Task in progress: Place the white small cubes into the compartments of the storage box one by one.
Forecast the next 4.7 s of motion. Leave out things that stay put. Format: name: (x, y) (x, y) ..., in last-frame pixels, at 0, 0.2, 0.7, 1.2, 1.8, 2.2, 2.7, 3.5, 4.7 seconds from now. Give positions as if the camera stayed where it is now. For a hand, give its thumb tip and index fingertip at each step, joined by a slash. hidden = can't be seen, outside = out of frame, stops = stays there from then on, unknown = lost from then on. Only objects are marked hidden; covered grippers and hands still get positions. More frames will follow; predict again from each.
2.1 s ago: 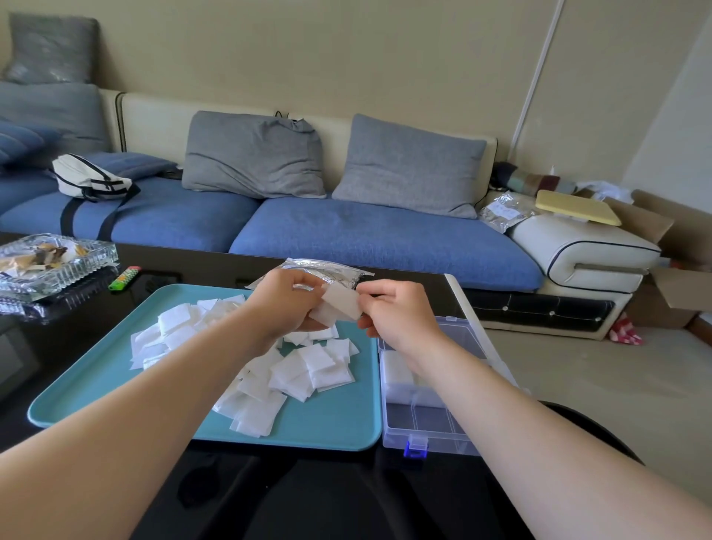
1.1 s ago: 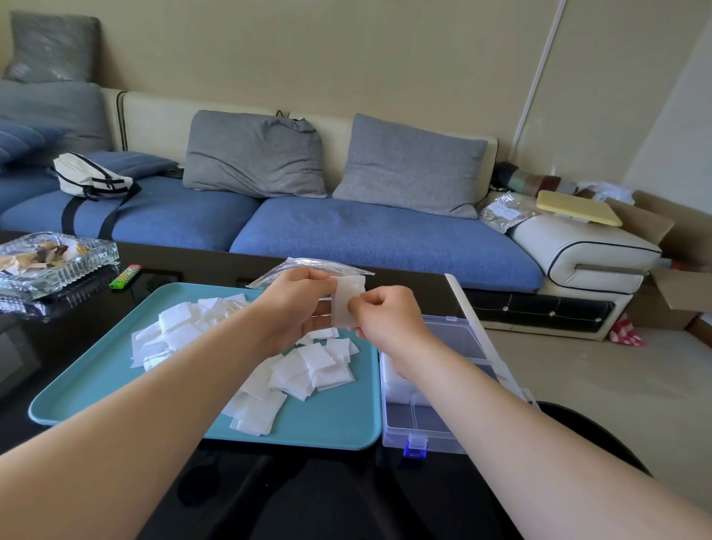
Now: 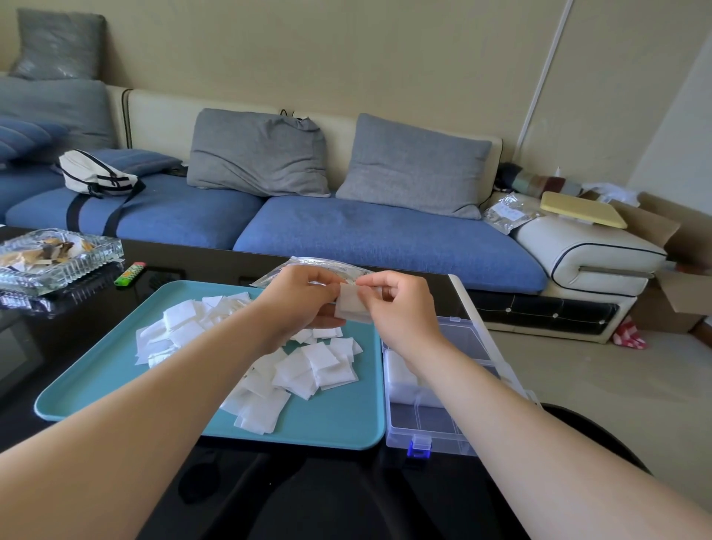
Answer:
stack of white square pads: (352, 302) (351, 300) (346, 300) (351, 298) (353, 294) (354, 304) (345, 299) (305, 310) (345, 311)
left hand: (336, 288)/(344, 292) (341, 291)/(346, 291) (329, 294)/(340, 282) (332, 295)/(341, 284) (342, 285)/(349, 275) (351, 289)/(356, 280) (330, 289)/(331, 278) (300, 299)/(302, 291) (352, 304)/(361, 307)
right hand: (363, 285)/(356, 282) (362, 285)/(357, 283) (353, 320)/(349, 291) (363, 315)/(351, 284) (357, 303)/(356, 289) (344, 296)/(349, 299) (357, 303)/(354, 301) (324, 349)/(338, 343) (358, 300)/(354, 295)

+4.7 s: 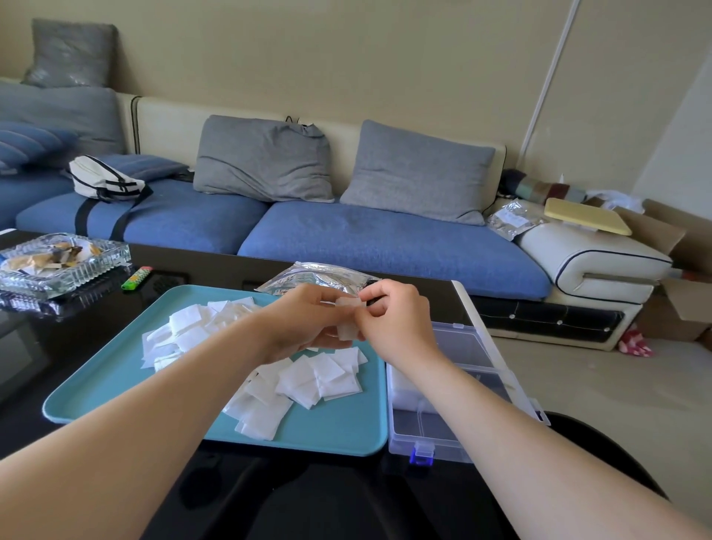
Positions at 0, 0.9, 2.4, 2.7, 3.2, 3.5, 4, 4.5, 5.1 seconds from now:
stack of white square pads: (348, 317) (440, 352) hidden hidden hidden hidden hidden hidden hidden
stack of white square pads: (327, 369) (327, 369) (327, 369) hidden hidden hidden (328, 377) (337, 325) (349, 302)
left hand: (356, 310)/(365, 313) (418, 364)/(423, 360) (309, 354)/(317, 355) (311, 396)/(303, 367) (307, 379)/(303, 363) (316, 388)/(306, 358) (312, 353)/(319, 363) (315, 336)/(330, 336) (332, 306)/(341, 300)
right hand: (361, 306)/(357, 301) (451, 339)/(442, 345) (377, 356)/(370, 352) (322, 378)/(330, 369) (351, 327)/(332, 331) (357, 349)/(352, 366) (338, 386)/(343, 371) (355, 330)/(348, 325) (355, 309)/(356, 303)

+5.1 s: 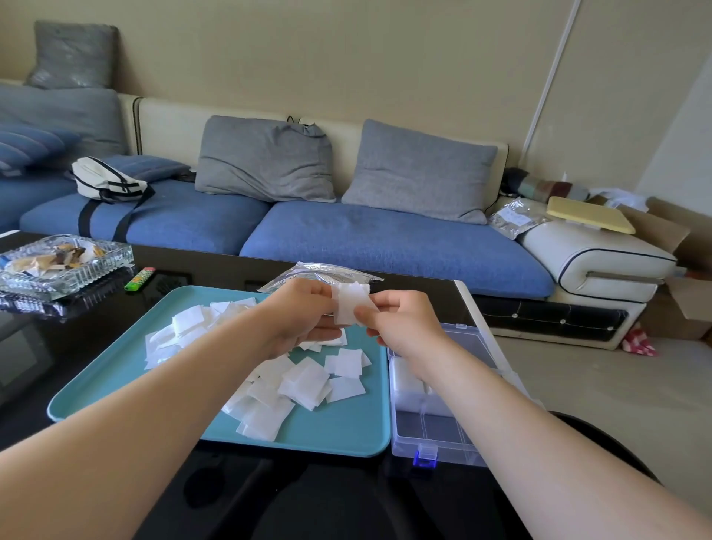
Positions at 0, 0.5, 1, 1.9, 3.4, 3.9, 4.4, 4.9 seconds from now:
stack of white square pads: (352, 303) (352, 302) (352, 305) (348, 332) (315, 315) (318, 317) (336, 321) (350, 316)
small bunch of white square pads: (305, 383) (305, 383) (305, 383) (305, 383) (294, 383) (296, 383) (341, 334) (353, 318)
left hand: (335, 306)/(343, 300) (332, 302)/(346, 304) (334, 305)/(348, 305) (333, 336)/(350, 332) (299, 320)/(312, 312) (302, 323)/(314, 310) (313, 308)/(322, 300) (319, 310)/(337, 305)
right hand: (357, 309)/(358, 304) (355, 306)/(353, 293) (358, 307)/(354, 295) (351, 322)/(351, 301) (293, 391)/(313, 384) (318, 360)/(327, 373) (363, 314)/(352, 330) (374, 300)/(358, 304)

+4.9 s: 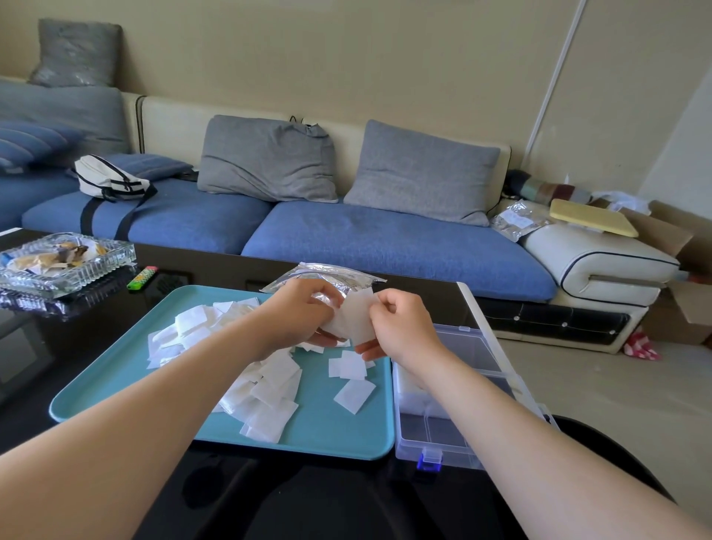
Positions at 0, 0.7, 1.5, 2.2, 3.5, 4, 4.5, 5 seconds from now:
stack of white square pads: (354, 317) (358, 317) (355, 309) (349, 310) (356, 303) (353, 303) (350, 307) (345, 306)
left hand: (323, 311)/(341, 307) (342, 328)/(356, 303) (343, 321)/(349, 296) (339, 330)/(354, 299) (342, 304)/(355, 285) (340, 290)/(356, 281) (346, 298)/(358, 286) (338, 295)/(353, 286)
right hand: (379, 302)/(363, 306) (380, 307)/(371, 299) (351, 307)/(360, 291) (363, 298)/(361, 297) (375, 295)/(370, 314) (362, 293)/(367, 292) (375, 289)/(373, 287) (407, 271)/(400, 268)

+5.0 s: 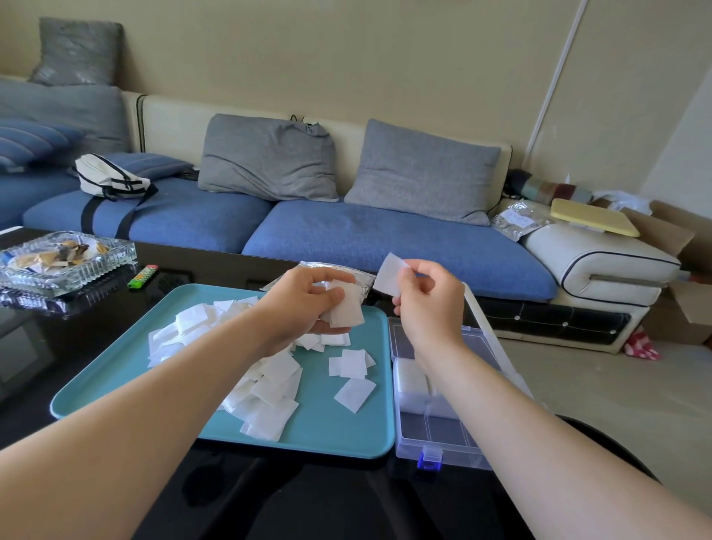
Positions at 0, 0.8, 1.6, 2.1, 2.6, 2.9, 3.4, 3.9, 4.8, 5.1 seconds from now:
stack of white square pads: (346, 305) (353, 316) (356, 311) (354, 313) (352, 310) (353, 309) (357, 304) (357, 308) (409, 326) (407, 330)
left hand: (338, 294)/(353, 285) (340, 310)/(363, 304) (332, 317)/(357, 302) (339, 309)/(358, 314) (362, 313)/(370, 316) (370, 329)/(374, 324) (366, 331)/(376, 325) (347, 325)/(371, 322) (406, 336)/(418, 350) (390, 333)/(411, 338)
right hand: (408, 270)/(401, 266) (341, 344)/(340, 281) (338, 335)/(364, 300) (342, 340)/(358, 313) (330, 338)/(345, 279) (328, 341)/(339, 280) (348, 331)/(349, 270) (339, 334)/(344, 277) (404, 314)/(411, 299) (422, 340)/(415, 312)

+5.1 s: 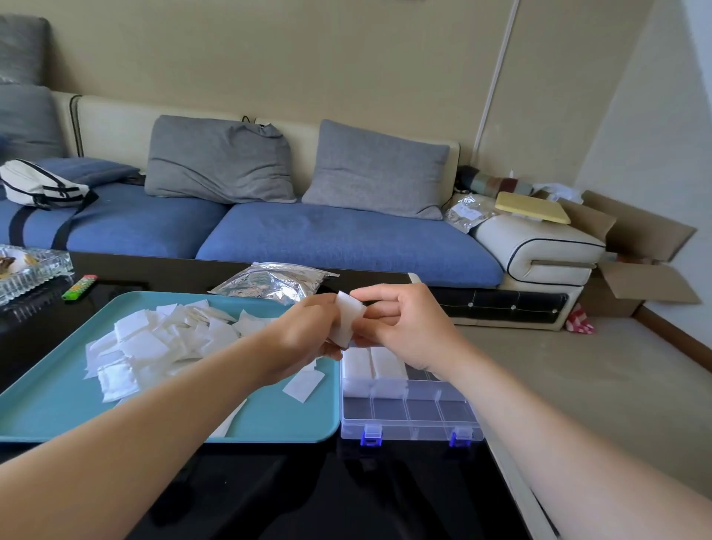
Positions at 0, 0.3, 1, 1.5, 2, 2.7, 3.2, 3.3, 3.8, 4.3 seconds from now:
stack of white square pads: (346, 318) (347, 323) (346, 323) (363, 325) (423, 364) (419, 383) hidden hidden hidden hidden
single white square pad: (304, 383) (304, 383) (304, 383) (304, 383) (304, 383) (304, 383) (304, 383) (304, 383) (303, 393) (327, 321)
left hand: (330, 323)/(352, 327) (338, 323)/(354, 330) (331, 318)/(360, 315) (346, 323)/(359, 318) (375, 370)/(396, 360) (342, 349)/(371, 349) (298, 353)/(307, 337) (298, 356)/(309, 338) (303, 367)/(301, 351) (289, 371)/(292, 350)
right hand: (358, 326)/(352, 300) (351, 321)/(344, 305) (355, 321)/(344, 303) (371, 320)/(364, 306) (427, 347)/(436, 332) (426, 360)/(422, 347) (366, 327)/(360, 332) (337, 341)/(338, 343) (299, 394)/(313, 367) (321, 327)/(318, 329)

